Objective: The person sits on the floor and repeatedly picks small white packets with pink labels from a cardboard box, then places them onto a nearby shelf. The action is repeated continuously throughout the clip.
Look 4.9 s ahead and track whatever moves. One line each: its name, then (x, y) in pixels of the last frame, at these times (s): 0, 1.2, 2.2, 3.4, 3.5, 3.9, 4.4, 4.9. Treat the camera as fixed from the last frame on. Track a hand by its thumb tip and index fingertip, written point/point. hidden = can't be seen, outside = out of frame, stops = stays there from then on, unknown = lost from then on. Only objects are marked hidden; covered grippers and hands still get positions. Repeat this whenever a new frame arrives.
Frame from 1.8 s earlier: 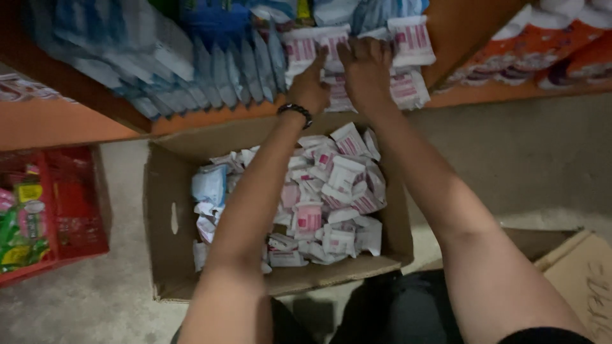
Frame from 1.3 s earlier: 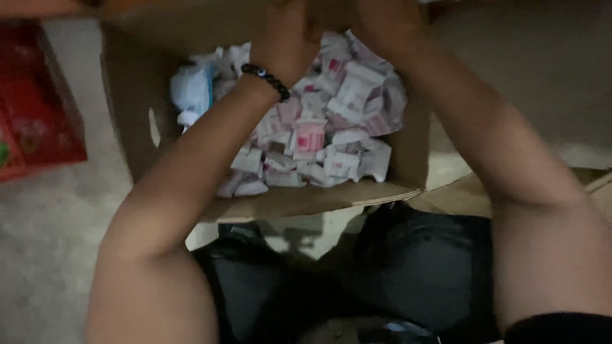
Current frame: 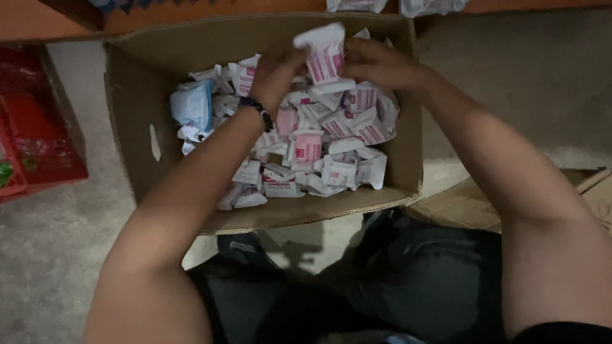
white packet with pink label: (325, 57) outside outside outside stops
left hand: (302, 51)/(307, 56) outside (439, 19)/outside (355, 59)/(356, 39) (339, 74)/(338, 61) (342, 83)/(332, 80) (325, 89)/(318, 72) (324, 42)/(325, 24)
right hand: (342, 72)/(334, 57) outside outside (358, 61)/(363, 56) (355, 69)/(350, 59) (352, 77)/(333, 58) (341, 77)/(341, 54) (345, 15)/(340, 14)

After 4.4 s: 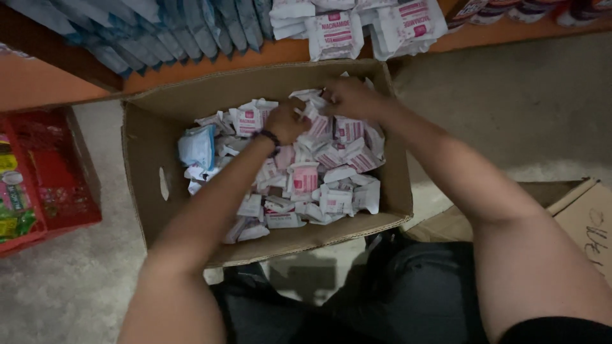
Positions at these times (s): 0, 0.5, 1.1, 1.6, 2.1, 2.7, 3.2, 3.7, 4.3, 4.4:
white packet with pink label: hidden (314, 74) outside outside outside outside outside outside stops
left hand: (310, 124)/(303, 109) (302, 87)/(303, 70) (291, 2)/outside (302, 29)/(290, 2) (297, 30)/(282, 2) (297, 34)/outside (294, 42)/(286, 9) (301, 109)/(301, 84) (288, 127)/(286, 115) (290, 121)/(285, 111)
right hand: (322, 114)/(321, 94) (318, 63)/(316, 61) (317, 7)/outside (316, 17)/outside (312, 6)/outside outside outside (313, 100)/(305, 94) (302, 128)/(300, 116) (301, 125)/(296, 111)

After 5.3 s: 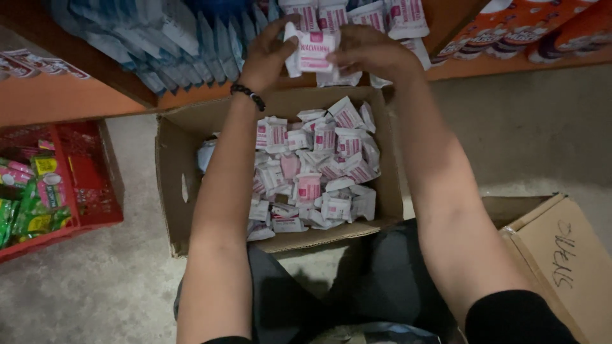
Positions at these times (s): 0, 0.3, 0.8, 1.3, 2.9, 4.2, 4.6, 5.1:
white packet with pink label: (314, 50) (325, 22) (349, 13) (343, 19) hidden hidden (337, 19) (337, 19)
white packet with pink label: hidden hidden hidden hidden hidden hidden (355, 82) (374, 34)
left hand: (297, 43)/(296, 27) (307, 40)/(302, 29) (342, 62)/(329, 26) (351, 72)/(331, 34) (336, 65)/(333, 62) (344, 121)/(339, 128) (352, 101)/(343, 105) (361, 65)/(355, 39)
right hand: (329, 60)/(327, 46) (345, 16)/(342, 6) (358, 24)/(359, 14) (355, 24)/(360, 11) (359, 36)/(365, 46) (345, 120)/(340, 104) (363, 85)/(367, 75) (389, 31)/(388, 29)

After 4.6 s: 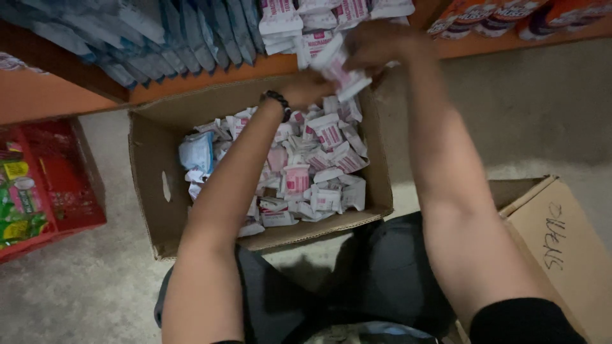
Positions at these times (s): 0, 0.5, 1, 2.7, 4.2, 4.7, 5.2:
white packet with pink label: (339, 67) (358, 15) (361, 7) hidden hidden hidden hidden
left hand: (338, 87)/(329, 92) (346, 48)/(338, 20) (357, 63)/(347, 25) (329, 127)/(320, 130) (334, 59)/(338, 49) unknown
right hand: (348, 70)/(352, 60) (373, 11)/(372, 9) (379, 16)/(381, 3) (343, 81)/(336, 72) unknown

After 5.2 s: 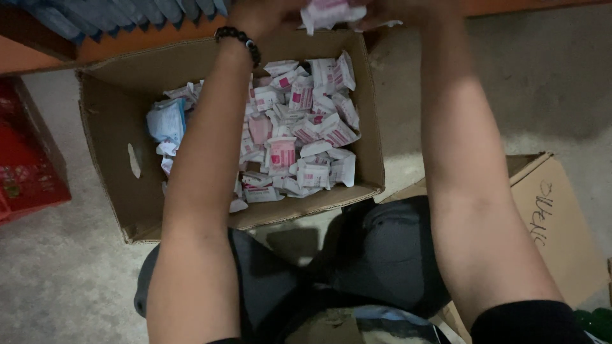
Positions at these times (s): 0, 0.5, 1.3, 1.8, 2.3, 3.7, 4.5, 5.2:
white packet with pink label: (332, 13) (320, 11) (318, 14) hidden hidden (164, 131) stops
white packet with pink label: hidden hidden hidden hidden hidden (293, 184) (274, 292) (143, 334)
right hand: (353, 27)/(351, 8) (340, 1)/(341, 4) (346, 13)/(339, 4) unknown

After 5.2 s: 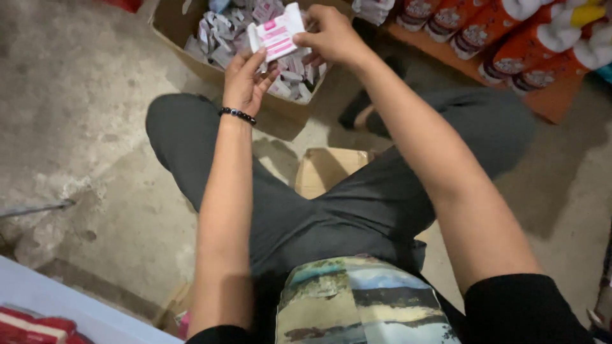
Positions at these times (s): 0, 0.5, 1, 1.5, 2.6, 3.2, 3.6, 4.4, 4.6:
white packet with pink label: (276, 35) (302, 7) outside outside outside outside outside stops
left hand: (258, 49)/(258, 47) (281, 10)/(275, 10) outside outside (419, 5)/outside (421, 17)/outside (360, 14)/outside (348, 94)/(337, 86) (345, 91)/(338, 91)
right hand: (295, 35)/(301, 26) (318, 12)/(322, 10) outside outside outside (431, 5)/outside outside (341, 79)/(337, 75) (343, 84)/(342, 80)

